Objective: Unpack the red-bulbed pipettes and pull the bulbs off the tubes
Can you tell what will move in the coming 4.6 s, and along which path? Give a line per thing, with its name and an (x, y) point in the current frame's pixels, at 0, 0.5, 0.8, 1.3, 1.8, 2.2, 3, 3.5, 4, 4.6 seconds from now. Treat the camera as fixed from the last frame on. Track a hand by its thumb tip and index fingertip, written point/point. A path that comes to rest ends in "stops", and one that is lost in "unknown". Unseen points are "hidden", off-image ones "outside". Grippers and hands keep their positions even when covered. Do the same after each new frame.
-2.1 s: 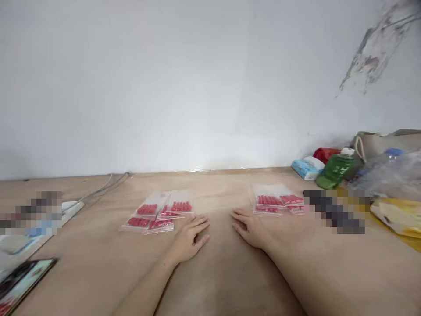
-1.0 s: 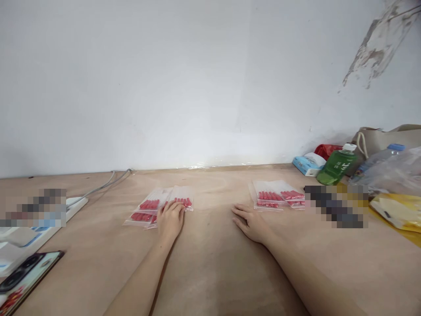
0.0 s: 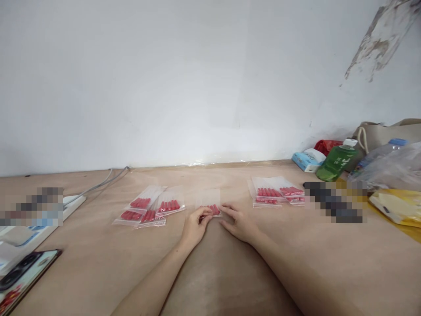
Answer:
clear zip bag of pipettes: (210, 202) (213, 203) (214, 204) (215, 203) (213, 203) (214, 205) (213, 216) (211, 216) (212, 216) (209, 212)
pair of red-bulbed pipettes: hidden hidden hidden hidden hidden hidden hidden hidden (220, 213) (243, 194)
left hand: (211, 215)/(214, 214) (212, 217)/(214, 219) (212, 219)/(214, 222) (211, 220)/(216, 219) (212, 220)/(215, 221) (215, 222)/(216, 225) (215, 228)/(215, 219) (211, 224)/(214, 211) (210, 222)/(213, 211) (207, 218)/(209, 210)
right hand: (223, 220)/(217, 207) (223, 218)/(221, 215) (219, 218)/(216, 218) (220, 219)/(220, 221) (216, 218)/(214, 220) (222, 207)/(221, 208) (231, 215)/(227, 215) (224, 225)/(221, 213) (225, 220)/(225, 213) (250, 190)/(252, 187)

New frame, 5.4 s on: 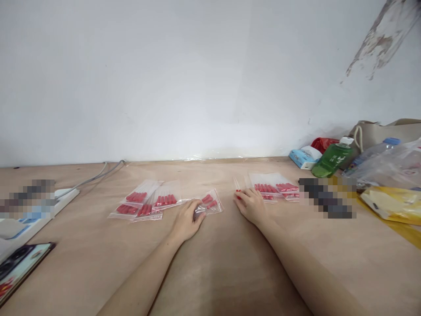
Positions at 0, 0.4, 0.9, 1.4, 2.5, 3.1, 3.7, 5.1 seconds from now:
clear zip bag of pipettes: (205, 205) (207, 211) (208, 211) (207, 208) (205, 205) (209, 212) (208, 201) (161, 190)
pair of red-bulbed pipettes: hidden hidden (215, 210) (222, 203) (245, 188) stops
red-bulbed pipette: hidden hidden hidden hidden hidden (214, 210) (248, 184) (247, 185)
left hand: (204, 213)/(204, 204) (205, 212)/(209, 204) (206, 214)/(209, 205) (203, 210)/(206, 205) (201, 209)/(204, 203) (207, 217)/(212, 208) (207, 216)/(208, 203) (166, 205)/(171, 192)
right hand: (236, 199)/(234, 195) (222, 214)/(221, 208) (220, 216)/(221, 212) (229, 204)/(232, 200) (245, 191)/(242, 191) (222, 211)/(223, 210) (249, 188)/(250, 187) (229, 206)/(231, 205)

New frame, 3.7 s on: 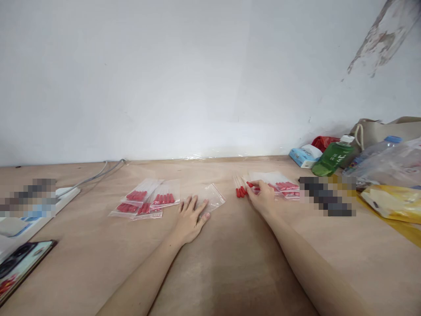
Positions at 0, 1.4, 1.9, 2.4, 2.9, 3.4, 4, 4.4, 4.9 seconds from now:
clear zip bag of pipettes: (207, 199) (160, 188) (157, 187) stops
clear zip bag of pipettes: (166, 194) (166, 194) (170, 192) (204, 200) (207, 201) (205, 200) (205, 200) (204, 198) (205, 202)
left hand: (207, 215)/(208, 202) (166, 203)/(171, 191) (174, 198)/(176, 192) (215, 214)/(218, 207) (212, 220)/(215, 216) (210, 216)/(211, 217) (211, 216)/(210, 216) (211, 211)/(214, 213) (204, 205)/(206, 208)
right hand: (249, 187)/(250, 185) (229, 204)/(230, 203) (229, 204)/(230, 205) (222, 210)/(219, 206) (223, 210)/(222, 211) (220, 212)/(218, 215) (219, 210)/(217, 213) (217, 209)/(214, 212) (212, 212)/(208, 212)

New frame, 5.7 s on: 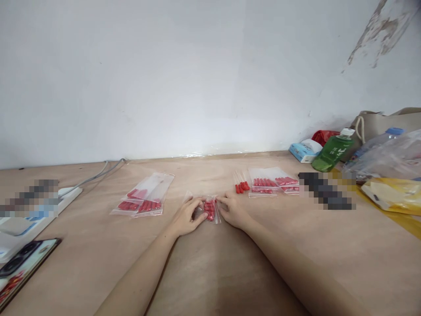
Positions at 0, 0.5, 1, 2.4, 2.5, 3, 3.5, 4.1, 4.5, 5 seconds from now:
pair of red-bulbed pipettes: hidden hidden (211, 203) (229, 181) stops
left hand: (206, 214)/(205, 211) (206, 215)/(204, 206) (206, 215)/(203, 205) (207, 214)/(205, 201) stops
right hand: (221, 207)/(213, 202) (216, 206)/(211, 202) (216, 202)/(216, 199) (230, 190)/(229, 190) (230, 189)/(229, 189) (227, 191)/(227, 190) (238, 191)/(232, 190) (215, 210)/(211, 203) (217, 204)/(208, 203) (216, 212)/(211, 203)

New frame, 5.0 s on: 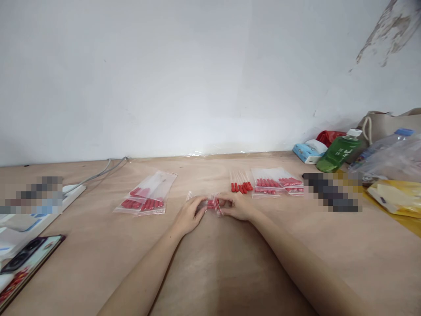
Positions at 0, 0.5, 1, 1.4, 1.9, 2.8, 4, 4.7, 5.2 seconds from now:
clear zip bag of pipettes: (204, 204) (204, 206) (204, 201) (203, 198) (202, 198) (208, 203) (197, 199) (169, 182) (156, 183)
pair of red-bulbed pipettes: (210, 204) (212, 204) (225, 192) (249, 173) (239, 184) (239, 181) hidden hidden hidden
red-bulbed pipette: hidden hidden (207, 205) (205, 202) (205, 203) (216, 202) (241, 186) hidden hidden
left hand: (206, 208)/(208, 199) (205, 209)/(208, 200) (205, 208)/(206, 199) (204, 206)/(205, 196) (205, 206)/(205, 196) (209, 211)/(208, 196) (183, 195)/(178, 194) (160, 181)/(155, 184) unknown
right hand: (219, 212)/(214, 202) (216, 210)/(218, 204) (235, 189)/(233, 188) (251, 174)/(250, 171) (238, 187)/(241, 185) (223, 203)/(222, 202) (238, 196)/(236, 194) (240, 200)/(236, 197) (240, 200)/(236, 198)

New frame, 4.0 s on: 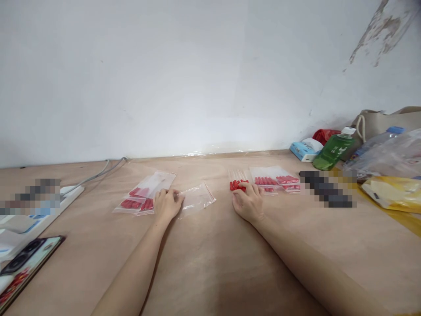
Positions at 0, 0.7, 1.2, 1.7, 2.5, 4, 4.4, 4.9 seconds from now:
clear zip bag of pipettes: (196, 198) (168, 182) (155, 183) stops
clear zip bag of pipettes: (141, 190) hidden hidden (135, 194) (199, 194) (204, 198) stops
left hand: (182, 195)/(177, 194) (159, 181)/(154, 184) unknown
right hand: (237, 194)/(235, 193) (239, 198)/(234, 196) (239, 198)/(235, 196) (239, 199)/(235, 197) (228, 206)/(223, 203) (221, 208)/(217, 210) (219, 207)/(214, 210) (215, 216)/(211, 218)

